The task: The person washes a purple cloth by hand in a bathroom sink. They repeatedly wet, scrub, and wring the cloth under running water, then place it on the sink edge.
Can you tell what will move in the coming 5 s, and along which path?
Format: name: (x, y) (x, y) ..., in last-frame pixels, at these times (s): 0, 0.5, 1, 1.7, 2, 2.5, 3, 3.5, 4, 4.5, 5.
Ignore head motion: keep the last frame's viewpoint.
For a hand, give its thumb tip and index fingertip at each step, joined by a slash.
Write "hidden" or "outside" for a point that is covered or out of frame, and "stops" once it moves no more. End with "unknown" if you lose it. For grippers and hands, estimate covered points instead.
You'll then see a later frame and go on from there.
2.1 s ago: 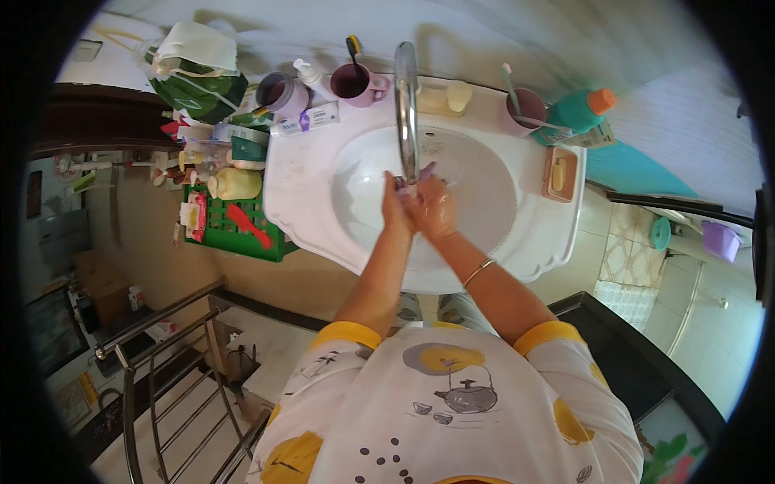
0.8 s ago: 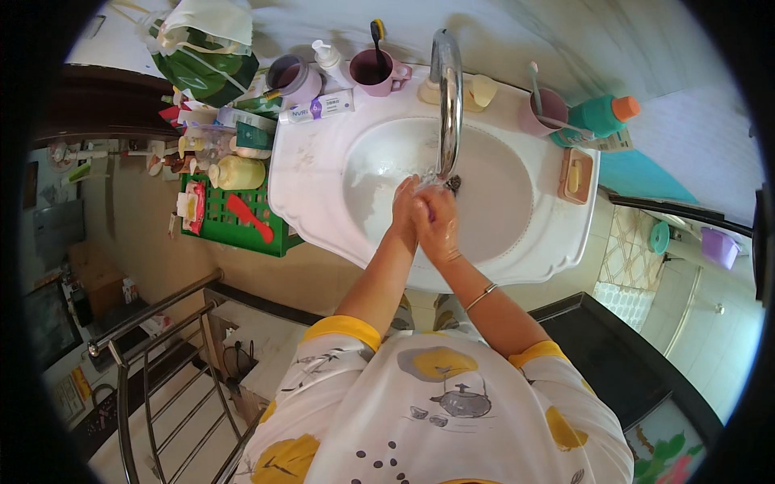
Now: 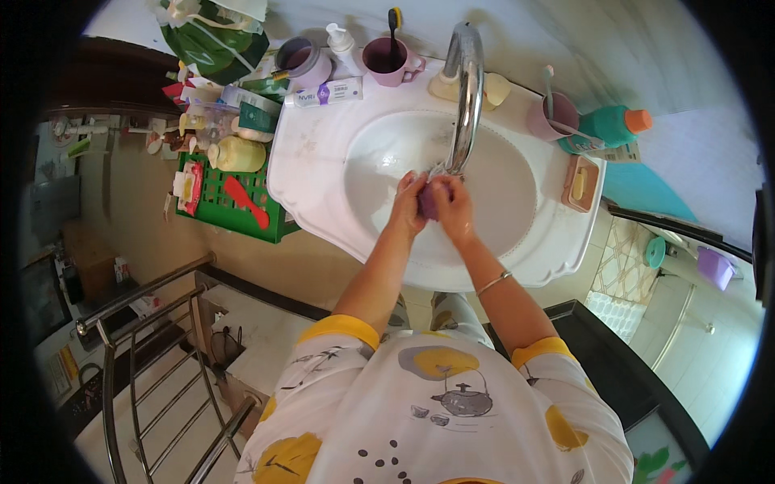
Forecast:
purple cloth: (427, 200) (420, 178) (415, 196) (413, 201) (423, 192) (426, 195) (426, 193) (432, 193) (432, 187) (416, 206) (435, 207)
left hand: (414, 174)/(422, 177) (405, 169)/(425, 169) (412, 184)/(410, 179) (399, 178)/(410, 184) (411, 174)/(428, 181) (419, 178)/(434, 181) (408, 177)/(423, 177) (418, 163)/(431, 169) (415, 174)/(425, 165) (412, 182)/(422, 177) (425, 172)/(437, 173)
right hand: (436, 184)/(435, 189) (427, 177)/(433, 179) (415, 202)/(422, 192) (407, 214)/(409, 210) (421, 178)/(430, 180) (419, 188)/(426, 195) (450, 172)/(444, 165) (439, 164)/(441, 172) (468, 170)/(438, 176) (414, 207)/(417, 192) (424, 169)/(437, 176)

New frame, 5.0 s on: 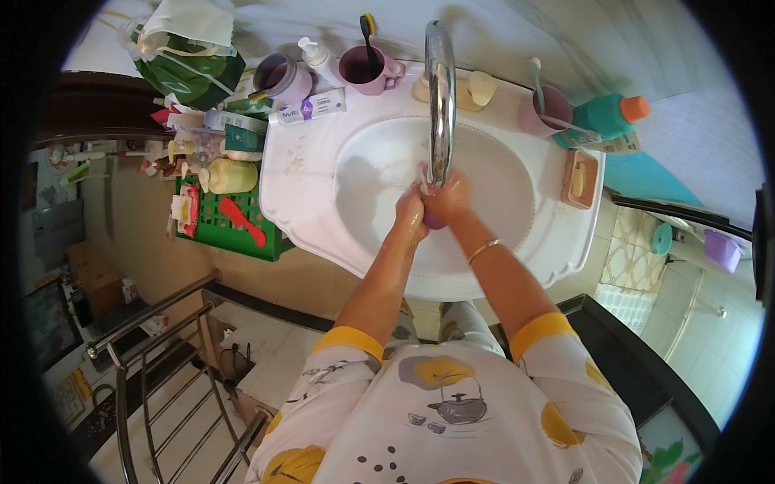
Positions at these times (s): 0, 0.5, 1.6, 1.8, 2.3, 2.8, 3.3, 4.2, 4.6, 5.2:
purple cloth: (431, 214) (428, 212) (411, 188) (417, 178) (410, 207) (433, 206) (435, 221) (427, 197) (413, 195) (417, 192)
left hand: (419, 179)/(431, 179) (415, 186)/(428, 185) (386, 169)/(394, 149) (373, 169)/(385, 146) (418, 165)/(430, 167) (419, 178)/(436, 182) (420, 180)/(438, 186) (401, 179)/(405, 166) (412, 178)/(423, 184) (402, 182)/(409, 177)
right hand: (416, 177)/(431, 183) (424, 180)/(431, 183) (438, 204)/(442, 189) (452, 193)/(447, 193) (397, 227)/(408, 214) (446, 173)/(452, 172) (427, 176)/(436, 184) (441, 195)/(439, 191) (408, 202)/(418, 187) (424, 198)/(420, 186)

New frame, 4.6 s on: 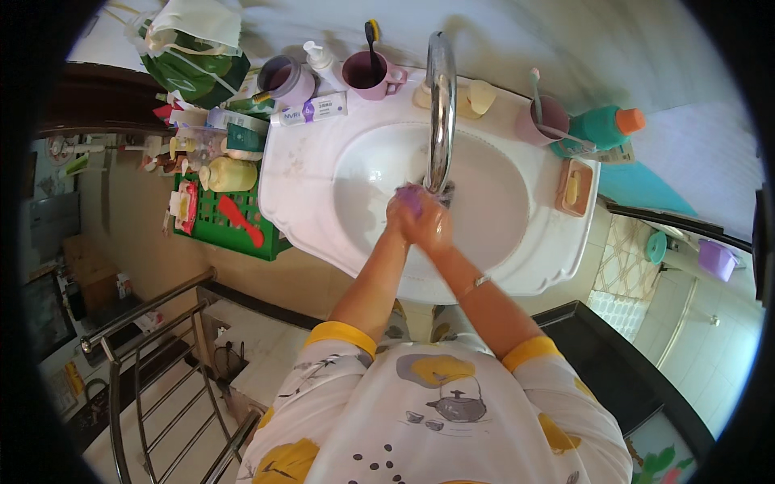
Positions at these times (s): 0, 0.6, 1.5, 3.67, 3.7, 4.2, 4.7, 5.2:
left hand: (408, 182)/(420, 188) (399, 186)/(406, 181) (385, 187)/(388, 183) (401, 187)/(410, 184) (401, 188)/(409, 185) (414, 182)/(426, 188) (411, 194)/(417, 190) (387, 194)/(397, 193)
right hand: (405, 207)/(415, 191) (421, 202)/(417, 191) (433, 221)/(431, 212) (412, 209)/(411, 195) (405, 218)/(402, 205) (399, 198)/(413, 205) (399, 216)/(403, 215) (454, 176)/(448, 179)

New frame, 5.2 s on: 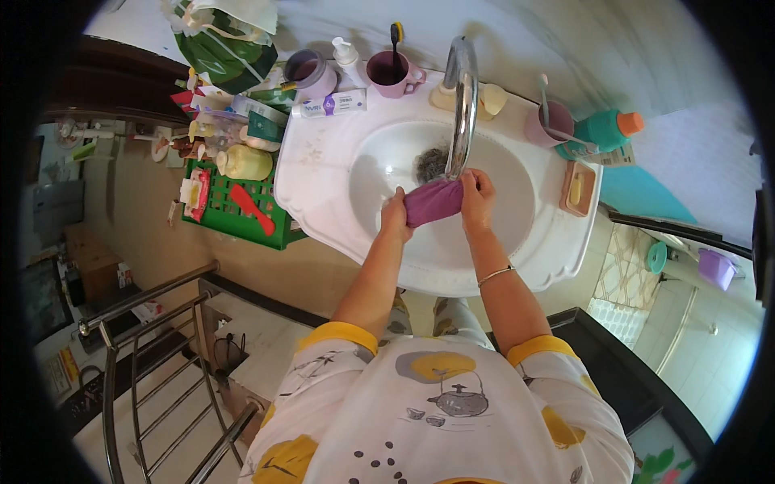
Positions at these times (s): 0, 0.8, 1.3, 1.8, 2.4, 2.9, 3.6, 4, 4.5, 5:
purple cloth: (434, 201) (425, 192) (434, 195) (439, 202) (438, 202) (431, 198) (427, 184) (420, 201) (434, 180) (427, 193)
left hand: (400, 189)/(409, 189) (390, 176)/(386, 171) (426, 181)/(437, 175) (422, 181)/(441, 175) (421, 177)/(434, 181) (408, 172)/(421, 172) (416, 175)/(432, 180) (405, 176)/(415, 174) (427, 173)/(441, 184) (419, 180)/(428, 182)
right hand: (466, 173)/(460, 176) (464, 192)/(469, 189) (458, 209)/(451, 188) (458, 175)/(436, 179) (436, 182)/(445, 178) (456, 164)/(455, 162) (421, 191)/(429, 191) (417, 212)/(420, 208) (420, 188)/(432, 191) (404, 219)/(417, 218)

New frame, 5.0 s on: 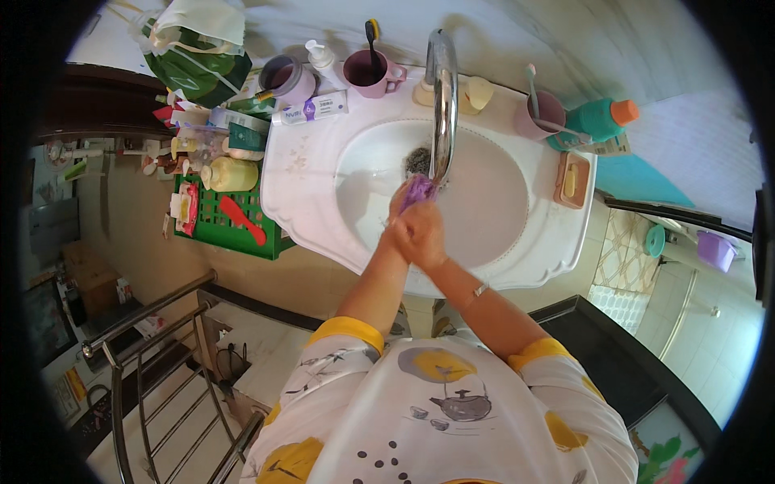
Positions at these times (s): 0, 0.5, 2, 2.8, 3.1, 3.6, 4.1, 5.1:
purple cloth: (417, 194) (435, 215) (413, 194) (427, 204) (416, 187) (419, 190) (414, 208) (429, 191)
left hand: (408, 180)/(418, 181) (431, 182)/(443, 191) (401, 182)/(415, 179) (383, 196)/(384, 187) (405, 185)/(416, 188) (403, 179)/(419, 163) (406, 189)/(419, 190) (369, 182)/(375, 180)
right hand: (393, 222)/(407, 221) (431, 161)/(438, 171) (400, 206)/(406, 206) (459, 182)/(453, 191) (419, 204)/(417, 193) (436, 202)/(429, 199) (398, 233)/(406, 228) (491, 172)/(477, 171)

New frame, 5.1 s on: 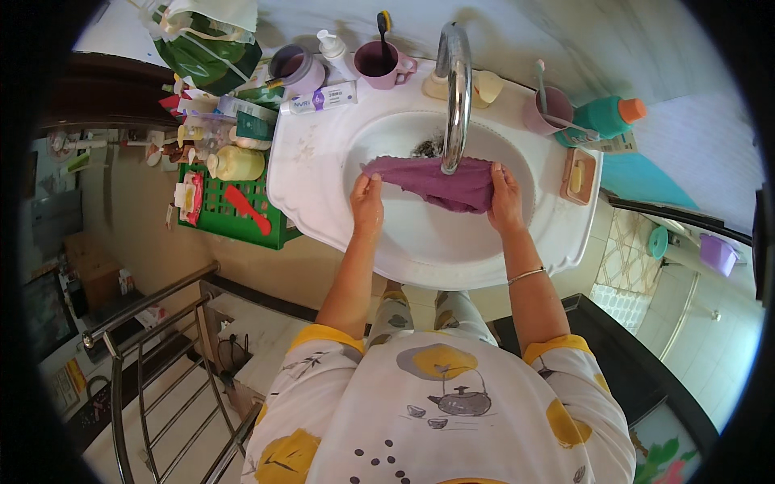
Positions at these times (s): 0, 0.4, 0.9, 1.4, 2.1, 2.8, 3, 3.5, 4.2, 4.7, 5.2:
purple cloth: (436, 183) (438, 193) (429, 210) (433, 171) (428, 189) (432, 170) (433, 165) (435, 178) (438, 196) stops
left hand: (376, 173)/(382, 171) (392, 171)/(382, 169) (411, 207)/(412, 205) (420, 160)/(438, 166) (409, 163)/(422, 153) (422, 155)/(438, 162) (421, 162)/(437, 164) (431, 166)/(437, 169) (425, 172)/(436, 170) (403, 181)/(399, 174) (398, 190)/(399, 180)
right hand: (498, 165)/(483, 165) (488, 173)/(481, 165) (454, 218)/(456, 202) (439, 165)/(443, 160) (441, 196)/(431, 203) (441, 174)/(442, 163) (425, 172)/(434, 176) (428, 169)/(437, 173) (446, 168)/(436, 175) (471, 176)/(465, 170) (489, 93)/(477, 108)

